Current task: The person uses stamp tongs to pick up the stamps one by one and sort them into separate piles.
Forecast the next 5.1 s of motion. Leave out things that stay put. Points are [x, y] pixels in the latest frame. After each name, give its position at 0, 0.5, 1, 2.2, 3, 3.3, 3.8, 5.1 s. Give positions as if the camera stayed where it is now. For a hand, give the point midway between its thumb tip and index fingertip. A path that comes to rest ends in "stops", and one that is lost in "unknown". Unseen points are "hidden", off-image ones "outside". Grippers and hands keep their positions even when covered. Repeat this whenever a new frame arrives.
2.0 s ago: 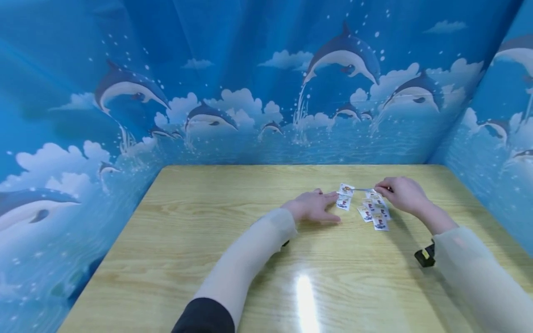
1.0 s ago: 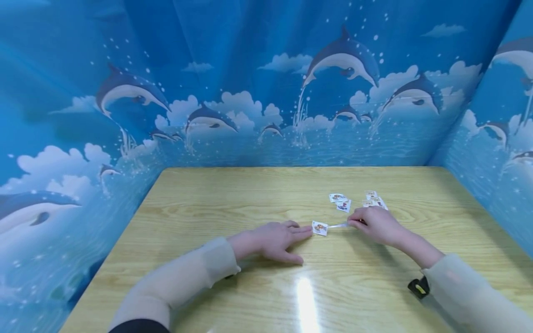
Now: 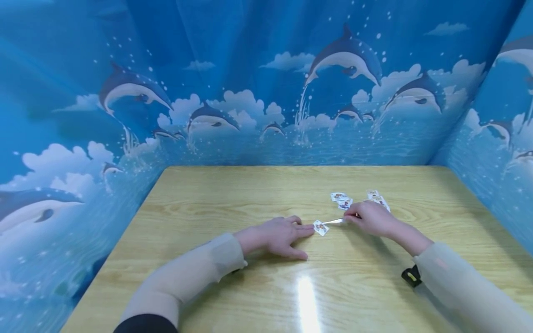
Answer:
metal stamp tongs: [338, 221] [339, 223] [339, 225] [334, 229] [335, 227] [332, 217] [305, 206] [300, 206]
white picture stamp: [321, 228] [319, 230] [318, 234] [313, 234] [313, 232] [308, 219] [285, 213] [278, 207]
left hand: [313, 245] [313, 243] [314, 243] [314, 242] [313, 239] [298, 225] [260, 212] [239, 205]
right hand: [344, 221] [344, 222] [343, 226] [338, 228] [338, 226] [335, 217] [308, 206] [303, 207]

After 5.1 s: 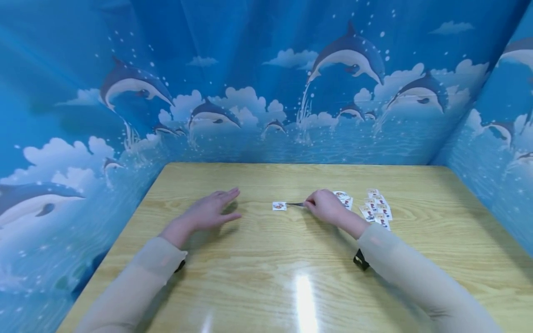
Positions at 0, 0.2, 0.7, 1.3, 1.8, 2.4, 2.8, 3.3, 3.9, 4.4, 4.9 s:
metal stamp tongs: [301, 204] [306, 201] [337, 195] [377, 206] [380, 203] [365, 191] [356, 184] [355, 187] [358, 188] [360, 190] [362, 191]
left hand: [239, 202] [248, 201] [285, 196] [327, 206] [337, 208] [337, 210] unknown
right hand: [304, 205] [307, 202] [341, 197] [381, 207] [384, 204] [369, 191] [361, 182] [358, 184] [361, 186] [364, 189] [365, 189]

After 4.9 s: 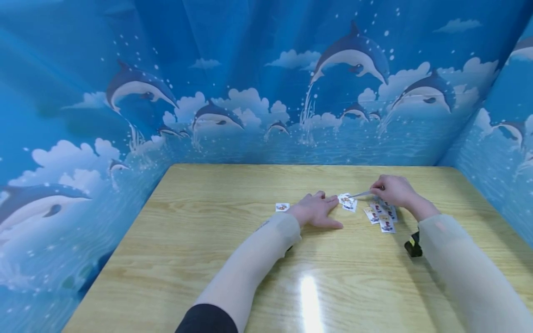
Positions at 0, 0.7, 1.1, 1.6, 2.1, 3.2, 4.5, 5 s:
metal stamp tongs: [366, 192] [362, 202] [349, 213] [348, 218] stops
white picture stamp: [345, 199] [338, 211] [328, 222] [327, 224] [326, 226] [324, 229] stops
right hand: [370, 191] [366, 200] [355, 211] [353, 216] stops

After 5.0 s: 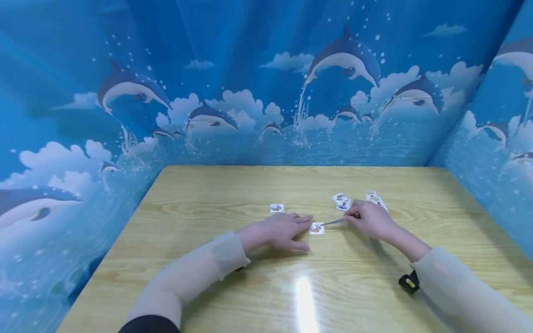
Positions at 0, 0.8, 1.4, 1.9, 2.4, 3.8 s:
metal stamp tongs: [340, 220] [308, 207] [305, 208] [316, 203] [348, 197] [364, 197]
white picture stamp: [316, 228] [286, 214] [283, 213] [283, 213] [283, 213] hidden
left hand: [312, 235] [252, 207] [220, 202] [234, 200] [268, 195] [338, 210]
right hand: [344, 218] [313, 205] [309, 205] [322, 202] [353, 198] [369, 196]

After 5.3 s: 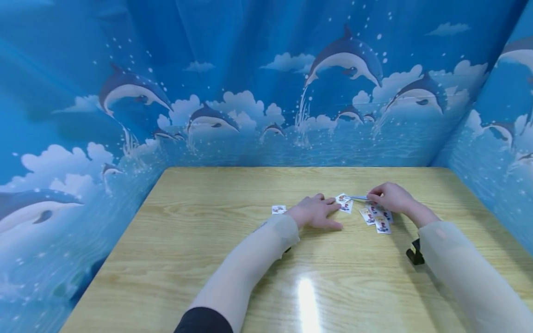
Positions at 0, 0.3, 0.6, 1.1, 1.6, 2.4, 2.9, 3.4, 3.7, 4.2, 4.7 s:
metal stamp tongs: [363, 198] [362, 196] [365, 197] [361, 195] [364, 199] [364, 200] [363, 198] [335, 205] [321, 210] [309, 216] [313, 216]
white picture stamp: [343, 199] [343, 198] [343, 198] [343, 198] [345, 201] [347, 202] [345, 201] [318, 206] [301, 212] [292, 219] [292, 219]
right hand: [368, 197] [367, 196] [369, 197] [366, 195] [369, 197] [368, 199] [367, 197] [340, 204] [324, 210] [313, 214] [316, 215]

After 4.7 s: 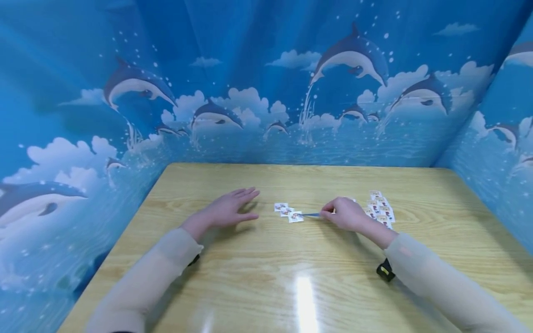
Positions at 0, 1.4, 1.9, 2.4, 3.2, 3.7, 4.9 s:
white picture stamp: [296, 216] [296, 217] [298, 219] [298, 225] stops
left hand: [258, 203] [291, 239] stops
right hand: [320, 214] [316, 202] [316, 203] [320, 215] [318, 212] [320, 216] [320, 217]

